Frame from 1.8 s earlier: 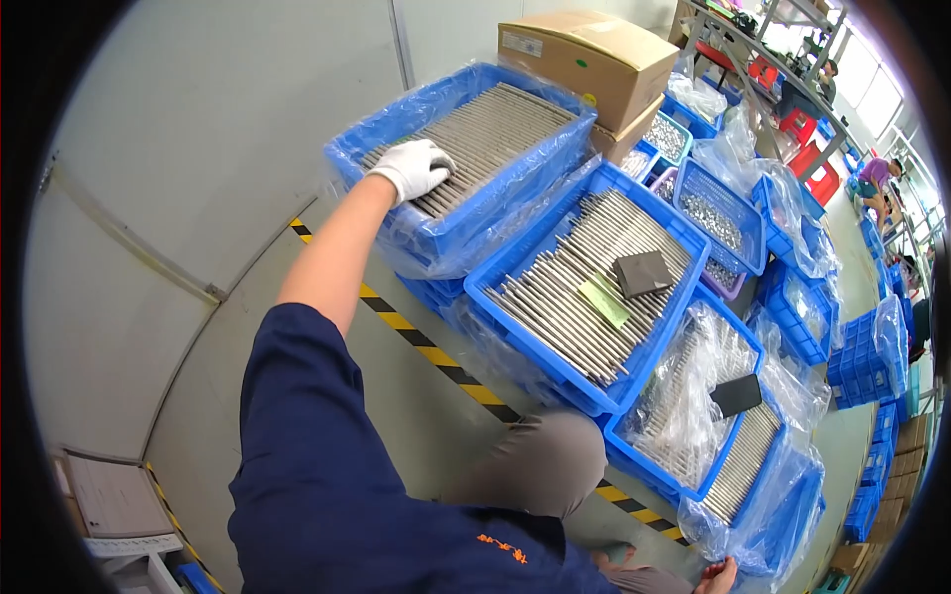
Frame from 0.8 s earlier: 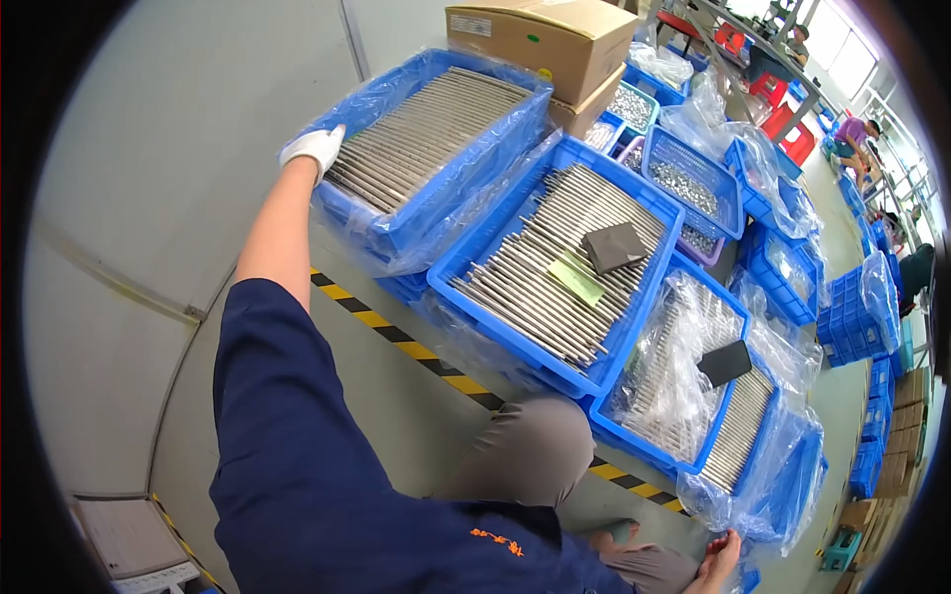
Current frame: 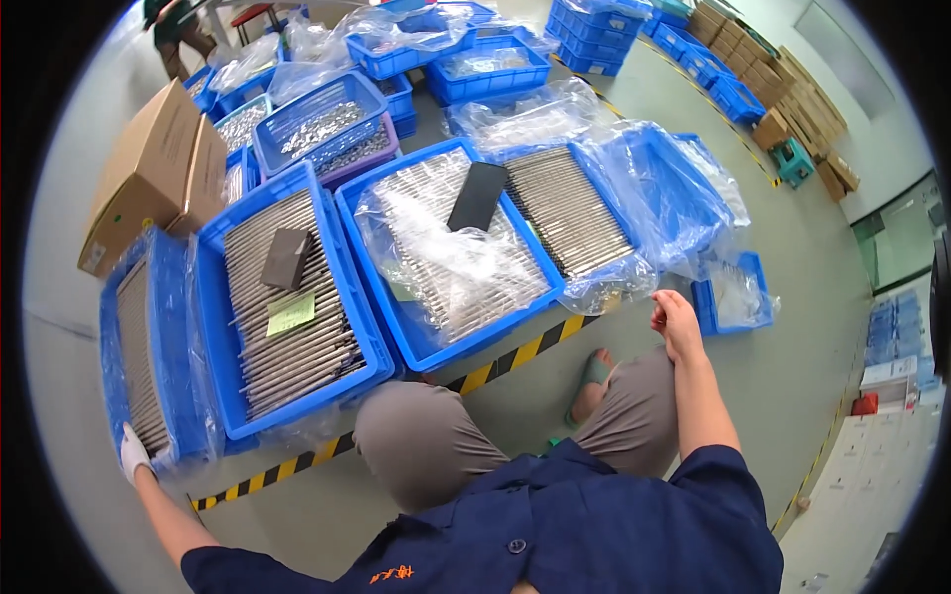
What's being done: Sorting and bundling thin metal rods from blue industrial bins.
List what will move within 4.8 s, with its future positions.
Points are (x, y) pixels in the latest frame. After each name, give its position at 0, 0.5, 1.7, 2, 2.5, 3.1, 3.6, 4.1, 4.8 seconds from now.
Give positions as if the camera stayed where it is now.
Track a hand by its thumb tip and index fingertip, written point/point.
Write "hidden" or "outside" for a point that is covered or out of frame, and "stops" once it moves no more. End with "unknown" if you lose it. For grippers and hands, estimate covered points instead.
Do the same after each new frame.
bunch of thin metal rods: hidden hidden hidden hidden hidden hidden (586, 254) (588, 253) (574, 223)
left hand: (124, 421)/(127, 434) (88, 386)/(72, 374) (553, 262)/(538, 247) (581, 278)/(565, 258) (582, 274)/(555, 264) (579, 275)/(569, 273) (571, 256)/(569, 254) (576, 256)/(570, 253) (590, 259)/(589, 241)

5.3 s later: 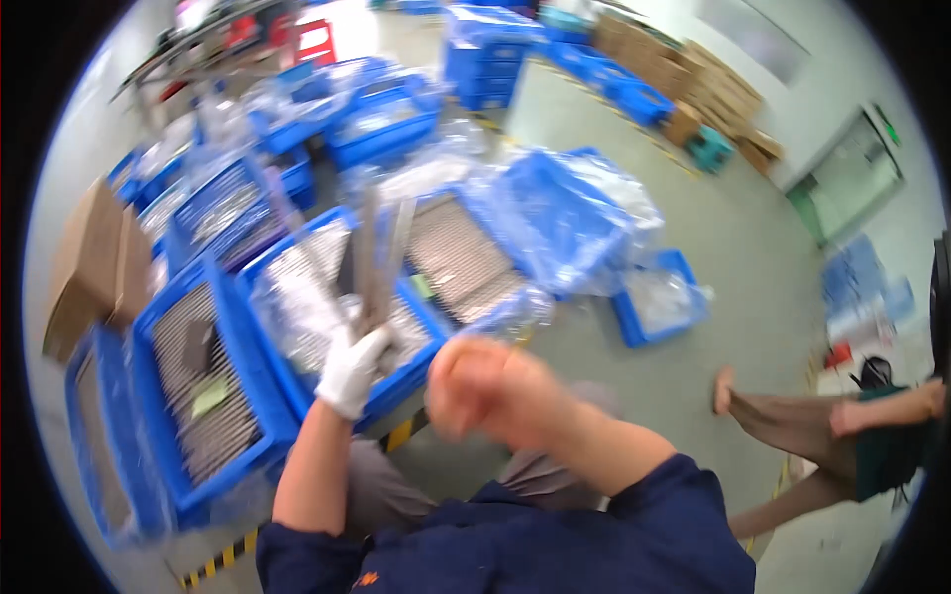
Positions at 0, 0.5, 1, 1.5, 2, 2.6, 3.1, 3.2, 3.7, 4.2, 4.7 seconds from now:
bunch of thin metal rods: (369, 290) (388, 301) (409, 314) (407, 314) (405, 309) (397, 311) (402, 320) (403, 322) (369, 310) (401, 321) (392, 330)
left hand: (388, 329)/(393, 330) (405, 334)/(408, 326) (416, 358)/(420, 349) (418, 362)/(423, 350) (413, 362)/(419, 347) (414, 353)/(416, 346) (412, 354)/(418, 352) (412, 360)/(421, 352) (389, 344)/(393, 341) (416, 361)/(409, 356) (414, 346)/(420, 342)
right hand: (459, 373)/(437, 380) (438, 358)/(427, 349) (508, 257)/(487, 248) (511, 261)/(491, 252) (503, 270)/(488, 256) (433, 334)/(424, 329) (436, 366)/(430, 370) (432, 370)/(432, 379) (446, 338)/(439, 335) (478, 294)/(471, 282) (431, 335)/(426, 331)

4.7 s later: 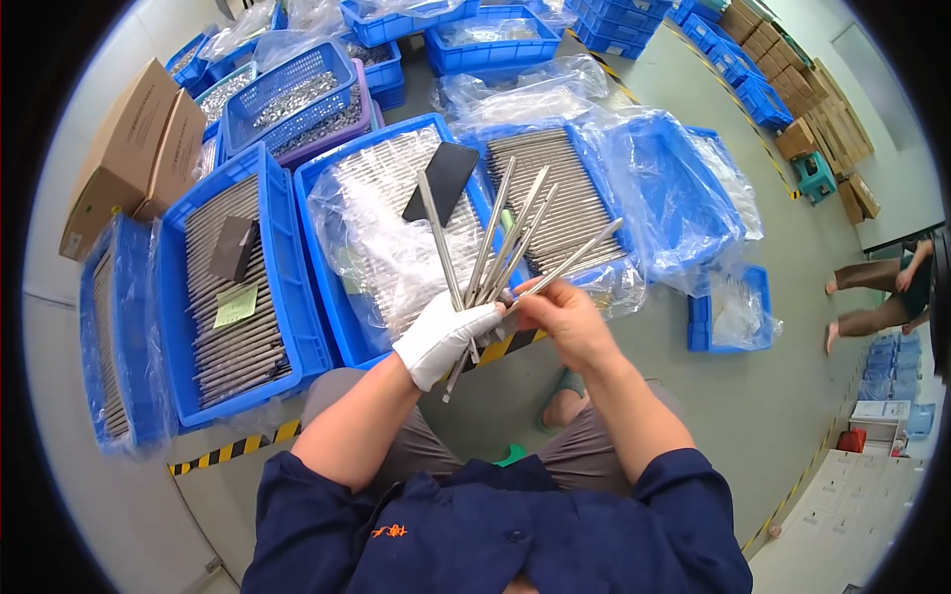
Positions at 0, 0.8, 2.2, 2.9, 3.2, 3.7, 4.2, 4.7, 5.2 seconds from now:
bunch of thin metal rods: (480, 279) (477, 259) (489, 288) (483, 307) (487, 306) (488, 298) (474, 287) (474, 306) (447, 293)
left hand: (504, 309)/(509, 303) (493, 303)/(496, 286) (514, 326)/(514, 300) (505, 321)/(513, 313) (510, 337)/(510, 336) (510, 330)/(509, 323) (496, 298)/(496, 290) (505, 319)/(509, 296) (477, 298)/(483, 280)
right hand: (524, 298)/(518, 290) (526, 358)/(518, 351) (506, 348)/(497, 353) (599, 259)/(588, 255) (617, 264)/(609, 253) (539, 305)/(534, 293) (539, 286)/(531, 282) (485, 376)/(473, 376) (530, 311)/(522, 308)

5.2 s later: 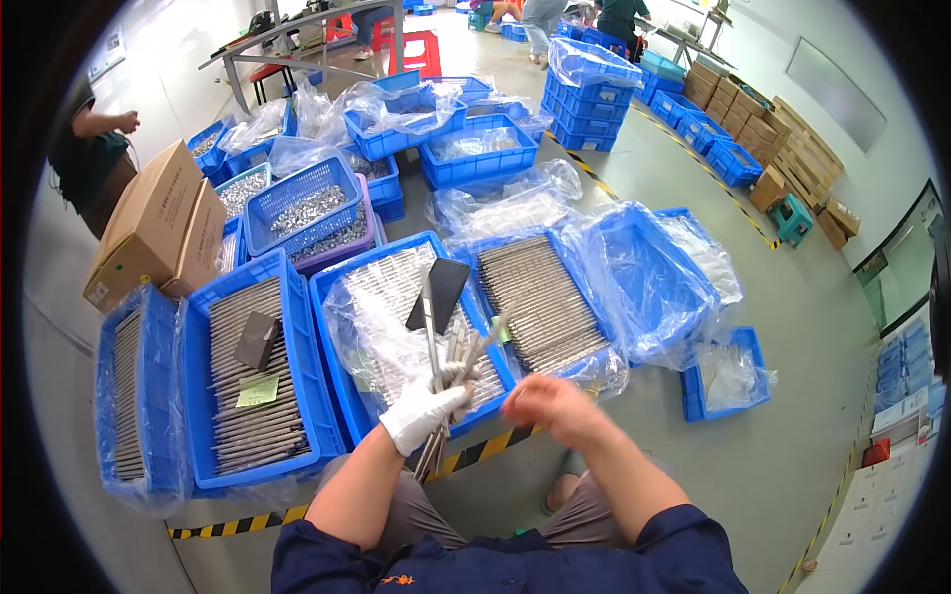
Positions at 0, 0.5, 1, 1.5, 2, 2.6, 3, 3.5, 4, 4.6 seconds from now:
bunch of thin metal rods: (446, 389) (474, 413) (467, 409) (473, 416) (466, 403) (495, 439) (501, 438) (497, 427) (486, 432) (485, 438)
left hand: (471, 392)/(476, 378) (501, 428)/(507, 420) (498, 421)/(499, 416) (500, 402)/(504, 409) (495, 405)/(496, 384) (486, 457)/(502, 455) (489, 454)/(504, 452) (498, 448)/(511, 446) (486, 449)/(496, 447) (481, 456)/(495, 453)
right hand: (516, 401)/(510, 399) (586, 349)/(579, 340) (557, 366)/(552, 353) (517, 388)/(512, 379) (483, 451)/(475, 452) (559, 338)/(552, 338) (557, 370)/(551, 362) (564, 364)/(562, 355) (561, 387)/(559, 370) (540, 401)/(532, 386)

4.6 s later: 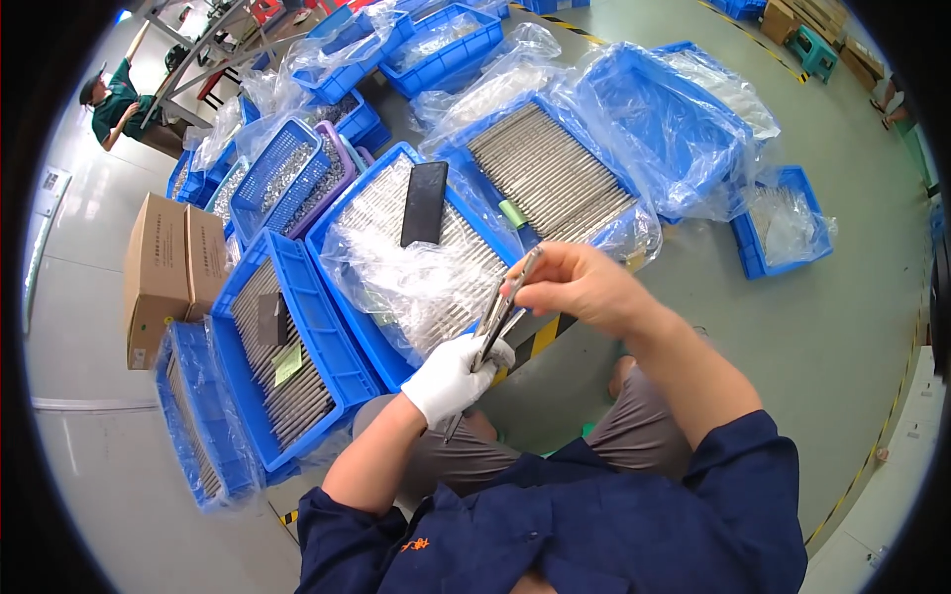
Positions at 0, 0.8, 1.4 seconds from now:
bunch of thin metal rods: (481, 350) (473, 309) (367, 280)
left hand: (493, 368)/(507, 361) (483, 272)/(489, 262) (342, 251)/(345, 255)
right hand: (524, 297)/(512, 281) (509, 284)/(499, 300) (500, 340)/(486, 334)

